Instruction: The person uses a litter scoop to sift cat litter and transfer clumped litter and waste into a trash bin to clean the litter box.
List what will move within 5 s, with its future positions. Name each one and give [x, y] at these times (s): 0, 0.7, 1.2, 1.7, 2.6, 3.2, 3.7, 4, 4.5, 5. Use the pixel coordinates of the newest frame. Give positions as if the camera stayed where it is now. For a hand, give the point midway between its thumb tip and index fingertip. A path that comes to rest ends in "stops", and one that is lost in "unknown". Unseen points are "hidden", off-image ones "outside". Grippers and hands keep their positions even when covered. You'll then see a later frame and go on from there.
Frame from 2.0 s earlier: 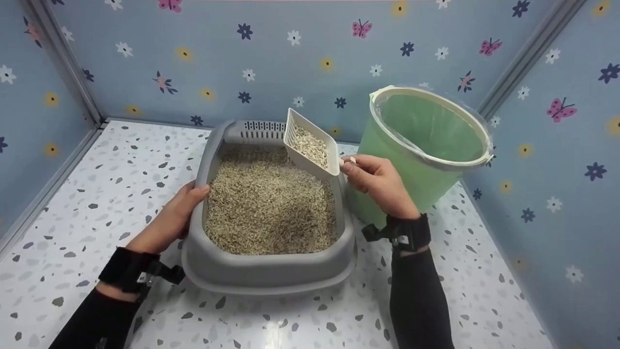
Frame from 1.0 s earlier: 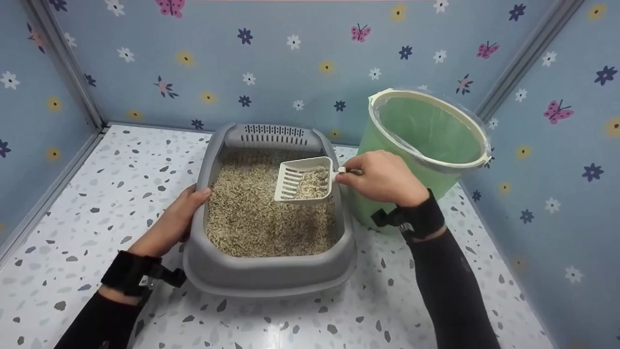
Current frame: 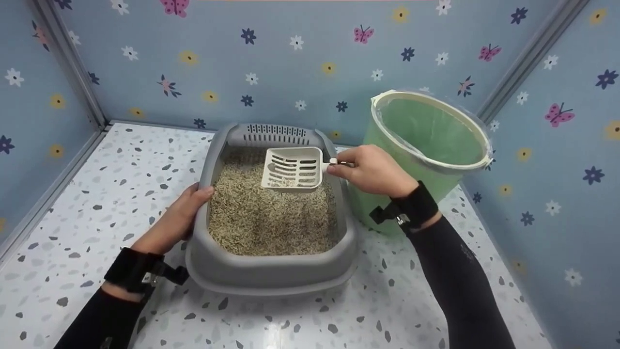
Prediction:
white slotted litter scoop: [299, 169] [303, 158] [303, 164] [304, 162] [288, 184] [286, 179] [300, 166] [302, 161] [338, 120] [409, 101]
right hand: [326, 169] [329, 172] [328, 170] [327, 169] [317, 179] [313, 178] [318, 171] [323, 170] [358, 145] [416, 126]

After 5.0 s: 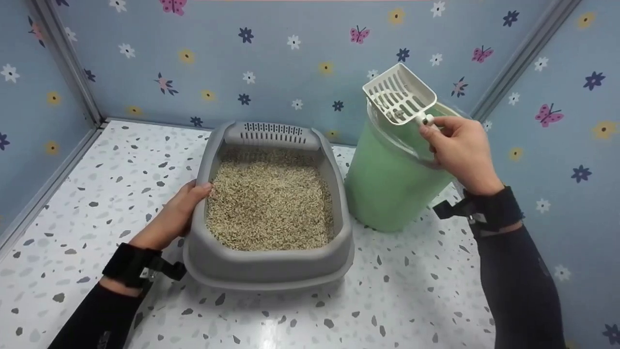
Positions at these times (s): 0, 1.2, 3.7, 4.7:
white slotted litter scoop: [404, 100] [405, 100] [274, 181] [280, 185]
right hand: [411, 125] [417, 123] [298, 190] [324, 164]

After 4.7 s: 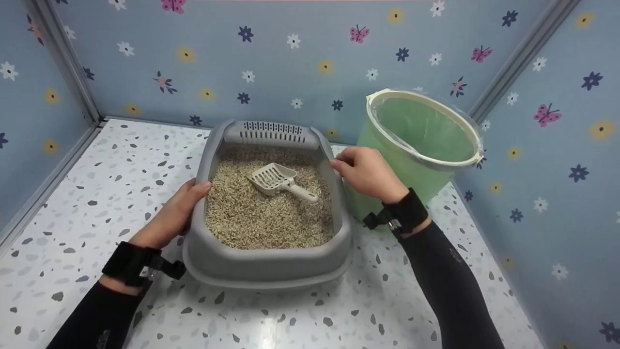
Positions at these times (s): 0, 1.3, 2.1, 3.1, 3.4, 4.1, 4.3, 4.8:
gray plastic litter box: [267, 204] [263, 203] [259, 203] [254, 203] [247, 203] [238, 200] stops
left hand: [201, 176] [197, 183] [187, 197] [168, 193] [160, 176] [136, 162] [136, 170] [142, 171]

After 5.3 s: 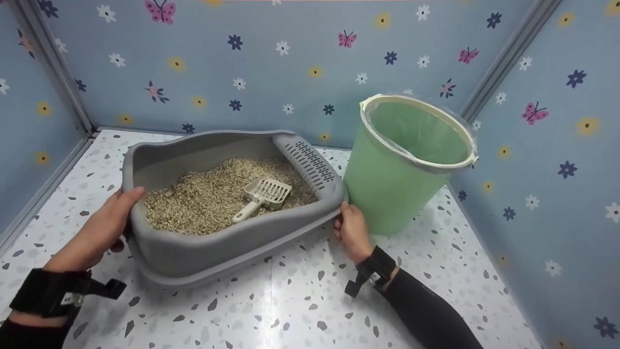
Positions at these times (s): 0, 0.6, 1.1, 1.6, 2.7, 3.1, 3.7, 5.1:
gray plastic litter box: [230, 204] [232, 201] [232, 196] [233, 193] [236, 191] [236, 189] [236, 190] [240, 193]
left hand: [138, 186] [136, 191] [137, 184] [137, 187] [135, 186] [125, 172] [138, 171] [167, 170]
right hand: [334, 202] [338, 202] [338, 210] [336, 211] [329, 202] [325, 214] [324, 215] [332, 212]

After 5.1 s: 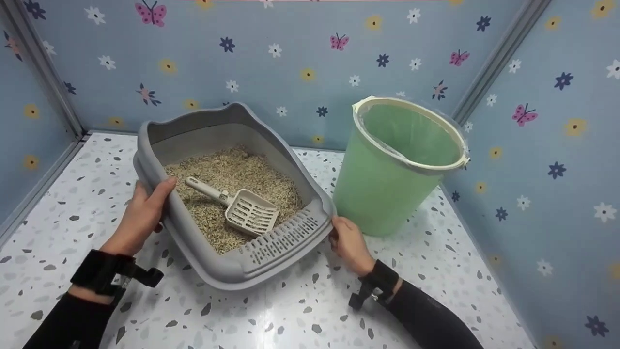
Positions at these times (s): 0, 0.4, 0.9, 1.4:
left hand: [158, 173] [162, 183] [167, 178] [175, 183]

